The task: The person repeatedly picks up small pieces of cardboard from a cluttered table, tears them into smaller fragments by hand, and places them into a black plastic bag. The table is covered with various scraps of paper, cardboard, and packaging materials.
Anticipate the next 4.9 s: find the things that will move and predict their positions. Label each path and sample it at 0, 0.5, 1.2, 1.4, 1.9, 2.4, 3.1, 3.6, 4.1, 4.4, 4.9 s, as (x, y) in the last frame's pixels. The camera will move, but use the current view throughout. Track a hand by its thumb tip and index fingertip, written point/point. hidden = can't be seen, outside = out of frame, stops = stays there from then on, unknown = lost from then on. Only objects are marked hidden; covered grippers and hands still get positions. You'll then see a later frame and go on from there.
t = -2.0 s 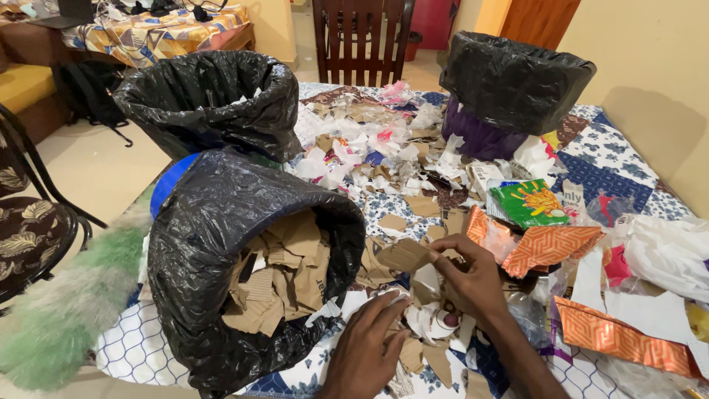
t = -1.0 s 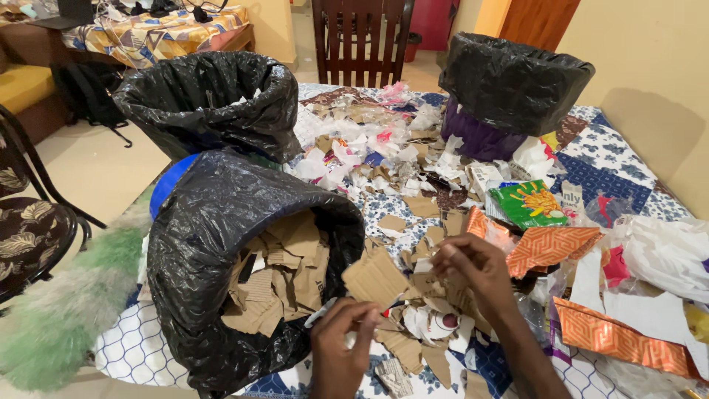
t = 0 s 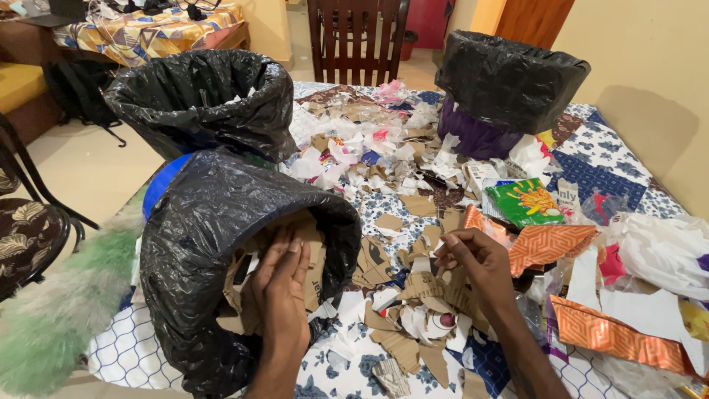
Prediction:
cardboard scrap with white patch: (423, 273) (423, 273) (426, 272) (427, 272) (434, 266) (442, 249) (410, 282) (390, 288) (284, 243) (277, 227) (284, 225)
left hand: (290, 249)/(288, 229) (313, 281)/(323, 270) (418, 330)/(421, 305) (415, 330)/(418, 304) (414, 326)/(415, 306) (415, 327)/(412, 312) (399, 309)/(404, 297) (393, 313)/(395, 302) (291, 251)/(287, 235) (284, 234)/(281, 218) (295, 236)/(307, 240)
right hand: (453, 242)/(444, 242) (427, 264)/(430, 242) (421, 290)/(426, 255) (423, 286)/(427, 260) (437, 268)/(441, 256) (458, 244)/(465, 236) (419, 280)/(419, 270) (424, 276)/(414, 262) (465, 236)/(462, 234) (466, 235)/(464, 233) (452, 245)/(452, 238)

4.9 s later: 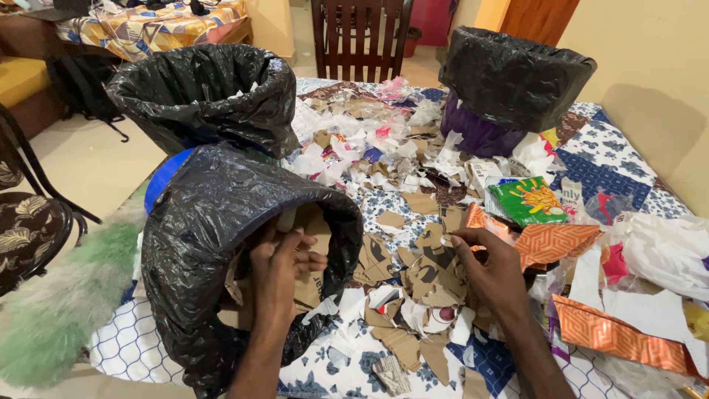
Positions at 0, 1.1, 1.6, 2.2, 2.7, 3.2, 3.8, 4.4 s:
large cardboard piece with black lettering: (436, 273) (434, 269) (442, 257) (445, 250) (419, 269) (314, 252) (292, 229) (290, 229)
left hand: (297, 232)/(309, 237) (407, 301)/(404, 286) (413, 309)/(413, 294) (407, 302)/(395, 265) (400, 300)/(405, 291) (317, 292)/(312, 275) (290, 255)/(284, 239) (296, 270)/(297, 254)
right hand: (455, 244)/(455, 236) (449, 271)/(445, 251) (466, 243)/(465, 236) (458, 250)/(458, 238) (433, 280)/(428, 262) (448, 262)/(440, 253) (474, 235)/(471, 224) (423, 281)/(429, 248)

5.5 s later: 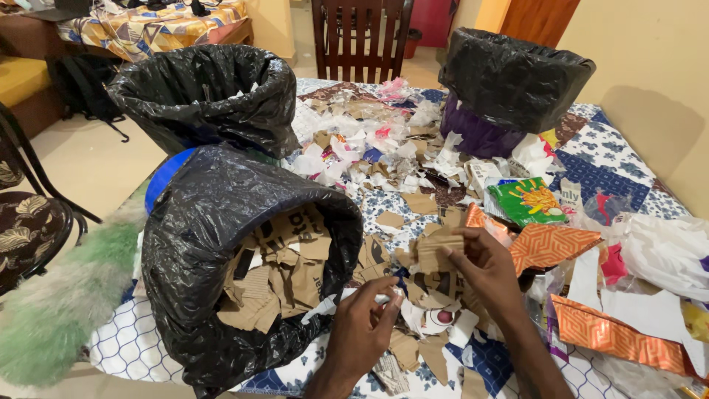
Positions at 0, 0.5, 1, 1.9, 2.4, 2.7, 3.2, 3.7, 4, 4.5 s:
ridged brown cardboard piece: (439, 250) (410, 277) (323, 258) (294, 230) hidden hidden hidden hidden hidden hidden
cardboard piece with curved black print: (433, 288) (433, 288) (433, 288) (433, 288) (426, 284) (432, 283) (439, 280) (445, 240) (422, 269) (405, 282)
left hand: (396, 304)/(394, 285) (397, 304)/(401, 294) (315, 294)/(320, 280) (278, 239)/(283, 221) (290, 252)/(296, 234) (374, 297)/(379, 290) (415, 321)/(417, 304) (409, 325)/(400, 280) (412, 314)/(413, 282) (398, 311)/(401, 299)
right hand: (448, 252)/(449, 237) (427, 280)/(421, 257) (452, 246)/(455, 233) (453, 245)/(455, 226) (436, 270)/(437, 255) (428, 311)/(425, 265) (442, 293)/(429, 265) (465, 250)/(460, 237) (438, 274)/(438, 240) (437, 276)/(431, 253)

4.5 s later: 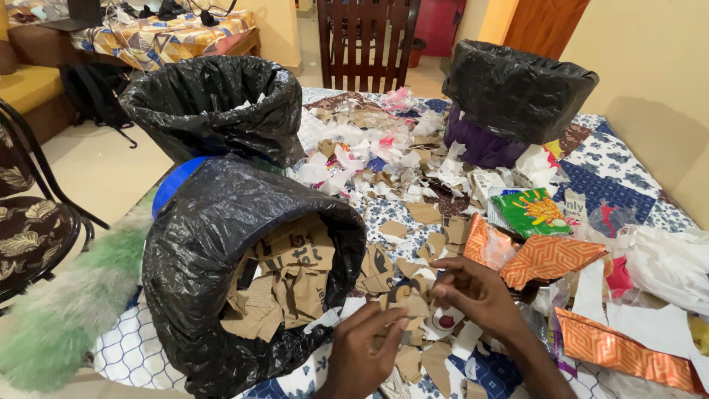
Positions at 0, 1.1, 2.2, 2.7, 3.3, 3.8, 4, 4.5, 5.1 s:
cardboard piece with curved black print: (408, 299) (288, 240) hidden hidden hidden hidden hidden hidden hidden
white card strip with printed symbols: (431, 294) (431, 294) (434, 294) (444, 288) (462, 262) (430, 304) (424, 311) (415, 308) (305, 250)
left hand: (401, 325)/(403, 313) (284, 234)/(291, 223) (406, 321)/(406, 302) (426, 349)/(423, 325) (428, 345)/(424, 328) (418, 332)/(409, 293) (421, 345)/(424, 327) (404, 333)/(414, 322) (318, 287)/(314, 267)
right hand: (440, 290)/(434, 266) (456, 272)/(450, 258) (430, 305)/(427, 264) (437, 289)/(437, 258) (478, 263)/(482, 249) (441, 292)/(438, 261) (433, 298)/(431, 268) (430, 304)/(427, 272) (464, 267)/(457, 254)

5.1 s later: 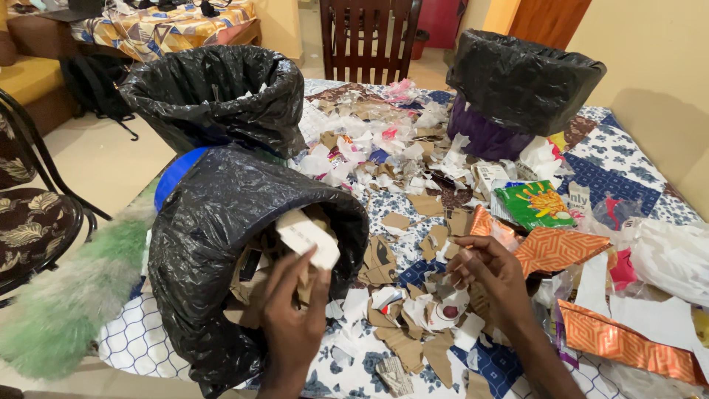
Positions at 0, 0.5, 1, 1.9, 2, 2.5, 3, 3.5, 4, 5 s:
white card strip with printed symbols: (307, 238) (289, 219) (280, 228) (280, 228) (280, 228) (280, 228) (280, 228) (280, 228) (280, 228) hidden
white and red carton scrap: (387, 297) (387, 297) (387, 297) (387, 297) (387, 297) (395, 289) (395, 288) (406, 278) (419, 267) (287, 237)
left hand: (320, 275)/(316, 255) (305, 232)/(313, 236) (322, 250)/(314, 229) (394, 303)/(378, 264) (399, 301)/(377, 263) (400, 305)/(387, 264) (398, 305)/(386, 265) (400, 305)/(380, 255) (414, 308)/(411, 281) (286, 246)/(279, 225)
right hand: (466, 256)/(459, 243) (462, 255)/(458, 242) (461, 255)/(456, 243) (454, 258)/(449, 249) (446, 264)/(444, 255) (405, 295)/(403, 267) (401, 301)/(403, 272) (415, 283)/(418, 251) (434, 277)/(434, 266) (461, 250)/(448, 250)

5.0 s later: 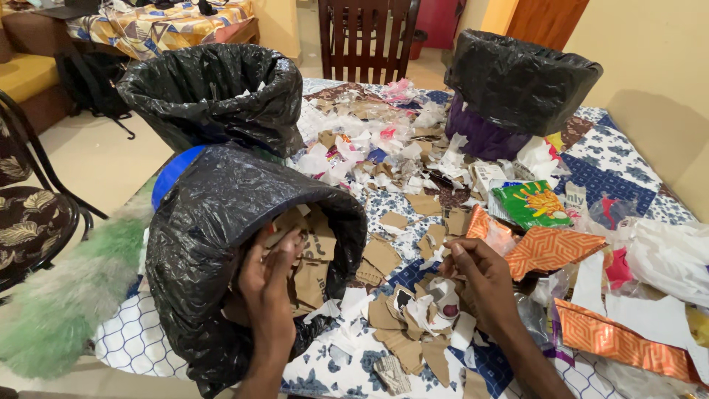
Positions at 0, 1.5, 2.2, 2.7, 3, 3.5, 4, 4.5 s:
black and white carton scrap: (405, 299) (408, 299) (422, 273) (423, 279) (423, 286) (421, 298) (414, 303) (401, 302)
narrow brown cardboard strip: (382, 315) (382, 315) (382, 315) (382, 315) (391, 314) (392, 285) (397, 297) (387, 290)
left hand: (285, 245)/(278, 224) (414, 336)/(408, 312) (399, 326)/(380, 281) (397, 329)/(384, 276) (387, 324)/(388, 286) (373, 307)/(371, 295) (385, 318)/(389, 308) (387, 328)/(389, 310)
right hand: (459, 250)/(446, 250) (415, 309)/(407, 279) (431, 276)/(429, 268) (434, 281)/(430, 277) (430, 286)/(425, 283) (437, 289)/(430, 284) (414, 303)/(417, 286) (423, 291)/(420, 269)

